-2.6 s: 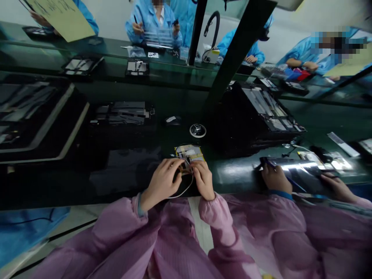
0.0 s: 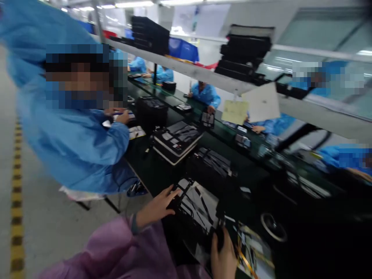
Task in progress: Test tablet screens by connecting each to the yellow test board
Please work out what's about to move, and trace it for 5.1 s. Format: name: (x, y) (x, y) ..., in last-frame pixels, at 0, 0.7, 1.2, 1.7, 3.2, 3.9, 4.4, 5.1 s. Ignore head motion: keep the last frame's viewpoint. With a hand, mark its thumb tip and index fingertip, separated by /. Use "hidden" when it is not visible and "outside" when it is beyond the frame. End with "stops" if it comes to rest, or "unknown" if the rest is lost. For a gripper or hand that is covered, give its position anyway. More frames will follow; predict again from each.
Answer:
black tablet screen assembly with taped back: (196, 206) (238, 167) (218, 143) (204, 135) stops
black tablet screen assembly with taped back: (214, 162) (214, 162) (214, 162) (214, 162) (194, 209) (201, 206) (220, 219) (200, 216)
left hand: (174, 212)/(179, 189) (195, 193)/(197, 174) (191, 189)/(193, 187) (200, 175)/(199, 167) (190, 223)/(199, 204) (177, 212)/(182, 198) (192, 192)/(197, 196) (182, 194)/(183, 180)
right hand: (218, 234)/(222, 227) (272, 192)/(273, 191) (234, 149)/(233, 150) (234, 166)/(234, 164) (222, 231)/(219, 226) unknown

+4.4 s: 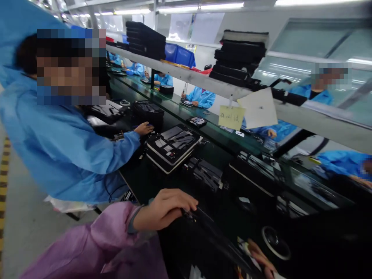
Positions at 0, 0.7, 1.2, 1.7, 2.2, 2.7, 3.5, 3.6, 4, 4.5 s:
black tablet screen assembly with taped back: (214, 242) (197, 232) (186, 232) (191, 224) stops
yellow-edged test board: (250, 257) (250, 257) (250, 257) (250, 257) outside outside outside stops
left hand: (183, 208)/(189, 213) (175, 206)/(177, 190) (149, 222)/(157, 227) (238, 272)/(238, 272) (238, 250)/(240, 247) (235, 266)/(235, 271) (231, 262)/(230, 266) (230, 262)/(230, 267) (228, 261)/(230, 267) (231, 264)/(232, 268)

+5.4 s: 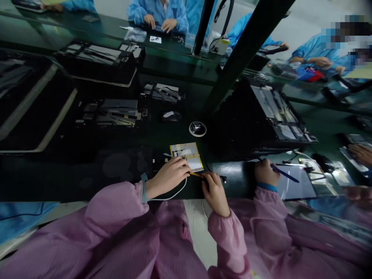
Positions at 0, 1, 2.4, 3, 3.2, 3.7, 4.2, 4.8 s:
orange flex ribbon cable: (196, 174) (173, 159) (169, 163) (170, 164) (170, 164) (169, 165) (169, 167) (178, 167)
left hand: (190, 174)/(190, 172) (167, 171)/(169, 169) (163, 166)/(166, 166) (163, 167)/(165, 167) (163, 166)/(165, 166) (164, 165)/(166, 167) (163, 166)/(165, 169) (167, 170)/(171, 167)
right hand: (205, 180)/(201, 175) (184, 156)/(183, 156) (170, 164)/(164, 164) (171, 164)/(167, 163) (171, 164)/(166, 164) (171, 165)/(165, 164) (169, 167)/(165, 165) (188, 153)/(185, 149)

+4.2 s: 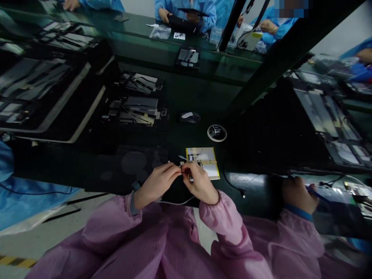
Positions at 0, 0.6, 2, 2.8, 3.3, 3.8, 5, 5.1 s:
black tablet screen assembly with taped back: (133, 164) (133, 164) (120, 157) (134, 155) (131, 155) hidden (137, 156) (136, 157)
orange flex ribbon cable: (184, 172) (192, 173) (199, 165) stops
clear protective film: hidden hidden hidden hidden (111, 148) (166, 191) hidden hidden
left hand: (179, 171)/(180, 175) (182, 176)/(186, 174) (86, 154)/(94, 144) (101, 144)/(108, 144) (92, 142)/(110, 142) unknown
right hand: (185, 173)/(181, 171) (204, 159)/(202, 154) (152, 166)/(150, 154) (135, 151)/(133, 141) (106, 144)/(105, 148) (204, 189)/(203, 189) (169, 186)/(167, 173) (167, 183)/(165, 173)

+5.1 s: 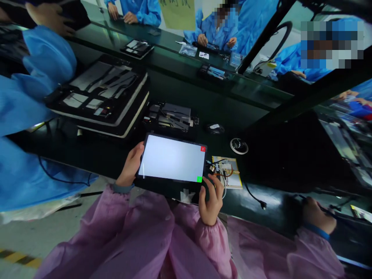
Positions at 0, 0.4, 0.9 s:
white USB cable: (216, 196) (216, 196) (209, 205)
right hand: (204, 188)/(203, 178) (179, 190)/(175, 179) (222, 179)/(217, 172)

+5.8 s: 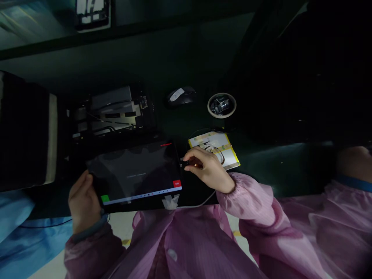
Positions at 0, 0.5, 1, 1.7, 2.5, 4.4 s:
black tablet screen assembly with taped back: (135, 174) (137, 173) (143, 165) (136, 174) (137, 171) (139, 175)
left hand: (96, 181)/(94, 172) (87, 180)/(104, 181) (94, 171)/(95, 165) (86, 172)/(97, 161) (87, 173)/(99, 163) (93, 180)/(95, 170)
right hand: (186, 166)/(185, 162) (183, 170)/(182, 166) (183, 161)/(179, 158) (104, 216)/(91, 208) (160, 197)/(149, 189) (212, 167)/(210, 159)

